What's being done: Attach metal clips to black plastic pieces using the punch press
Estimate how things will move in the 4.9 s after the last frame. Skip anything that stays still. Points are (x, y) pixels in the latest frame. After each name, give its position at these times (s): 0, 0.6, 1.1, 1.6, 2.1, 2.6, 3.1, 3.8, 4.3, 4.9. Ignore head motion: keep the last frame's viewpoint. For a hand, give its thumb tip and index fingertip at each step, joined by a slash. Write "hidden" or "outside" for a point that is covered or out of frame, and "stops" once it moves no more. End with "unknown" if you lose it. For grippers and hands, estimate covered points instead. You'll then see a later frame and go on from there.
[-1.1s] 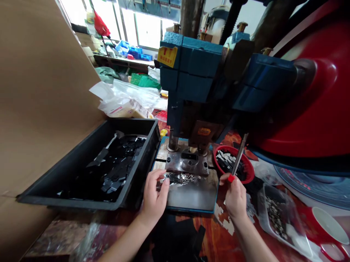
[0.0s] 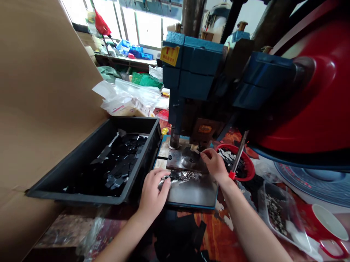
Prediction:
black plastic piece: hidden hidden hidden (170, 218) (188, 177) (192, 175) (189, 184) (187, 151) (187, 150) (191, 154)
left hand: (168, 179)/(170, 174) (175, 179)/(176, 177) (176, 231)/(179, 222) (175, 220)/(174, 224) (181, 176)/(182, 173) (186, 181)/(185, 175) (186, 186)/(185, 179) (187, 151)/(188, 150) (185, 151)/(187, 147) (175, 185)/(175, 182)
right hand: (202, 152)/(202, 154) (194, 183)/(190, 182) (196, 172)/(194, 174) (197, 158)/(191, 156) (201, 169)/(195, 167) (190, 182)/(187, 189) (198, 184)/(194, 184) (196, 153)/(195, 152) (198, 154)/(197, 152) (202, 197)/(198, 188)

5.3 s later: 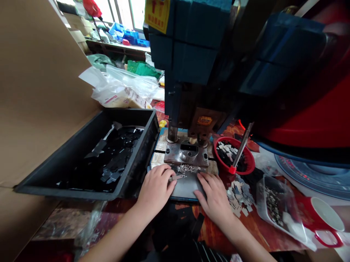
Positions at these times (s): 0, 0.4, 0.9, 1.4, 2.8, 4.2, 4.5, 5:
black plastic piece: hidden hidden hidden hidden hidden (172, 215) (170, 219) (177, 199)
left hand: (173, 180)/(175, 176) (175, 177)/(180, 175) (179, 173)/(183, 171) (177, 167)/(180, 165) (175, 146)/(178, 142) (167, 219)/(169, 221) (165, 232)/(169, 223) (168, 200)/(168, 204)
right hand: (197, 190)/(197, 176) (199, 202)/(195, 199) (200, 181)/(197, 181) (189, 151)/(187, 149) (243, 173)/(225, 168) (194, 176)/(192, 175) (189, 173)/(188, 176) (192, 155)/(188, 148)

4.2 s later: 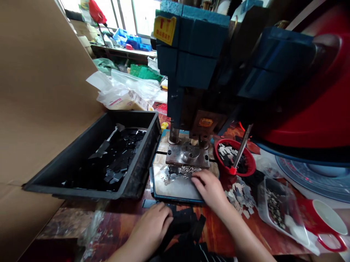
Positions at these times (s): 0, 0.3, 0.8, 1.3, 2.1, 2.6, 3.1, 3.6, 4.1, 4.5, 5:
black plastic piece: (174, 215) (171, 220) (179, 199) (188, 163) (188, 165) (189, 153) (189, 154) (189, 147) (188, 144) (190, 149) (190, 149)
left hand: (168, 219)/(170, 221) (167, 233)/(171, 224) (170, 200)/(170, 204) (183, 162)/(182, 162) (182, 163)/(181, 158) (184, 156)/(185, 149) (184, 152)/(186, 150) (187, 148)/(186, 147) (185, 146)/(186, 140) (177, 170)/(179, 166) (178, 178)/(181, 171)
right hand: (196, 177)/(193, 176) (191, 174)/(189, 176) (194, 156)/(190, 149) (196, 163)/(192, 160) (199, 171)/(193, 169) (197, 156)/(196, 152) (197, 157)/(194, 154) (197, 149)/(194, 148) (194, 147)/(193, 144) (200, 175)/(196, 175) (194, 186)/(194, 173)

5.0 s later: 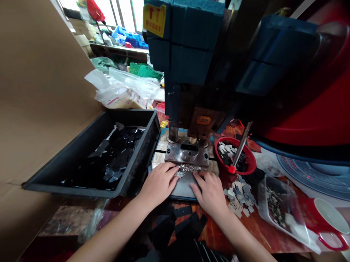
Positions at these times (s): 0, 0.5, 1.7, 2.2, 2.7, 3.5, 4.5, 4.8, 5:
black plastic piece: (189, 147) (189, 147) (189, 147) (186, 147) (186, 146) (186, 145) (188, 147) (189, 147) (205, 143)
left hand: (177, 176)/(180, 169) (175, 177)/(174, 172) (181, 175)/(186, 174) (179, 165)/(182, 164) (184, 144)/(186, 143) (184, 144)/(188, 142) (169, 171)/(171, 165) unknown
right hand: (192, 184)/(193, 172) (195, 194)/(192, 181) (195, 148)/(193, 150) (191, 154)/(189, 148) (195, 152)/(190, 146) (190, 153)/(189, 148) (224, 164)/(212, 166) (194, 146)/(196, 147) (212, 147)/(212, 150)

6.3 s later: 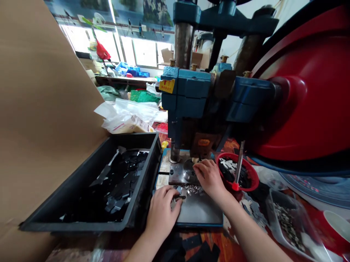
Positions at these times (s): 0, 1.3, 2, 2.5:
black plastic piece: hidden (205, 224) (205, 217) (193, 200)
left hand: (178, 199)/(178, 194) (195, 219)/(198, 208) (197, 211)/(196, 203) (194, 202)/(194, 191)
right hand: (196, 167)/(193, 168) (211, 232)/(211, 243) (206, 215)/(200, 205) (199, 205)/(195, 205)

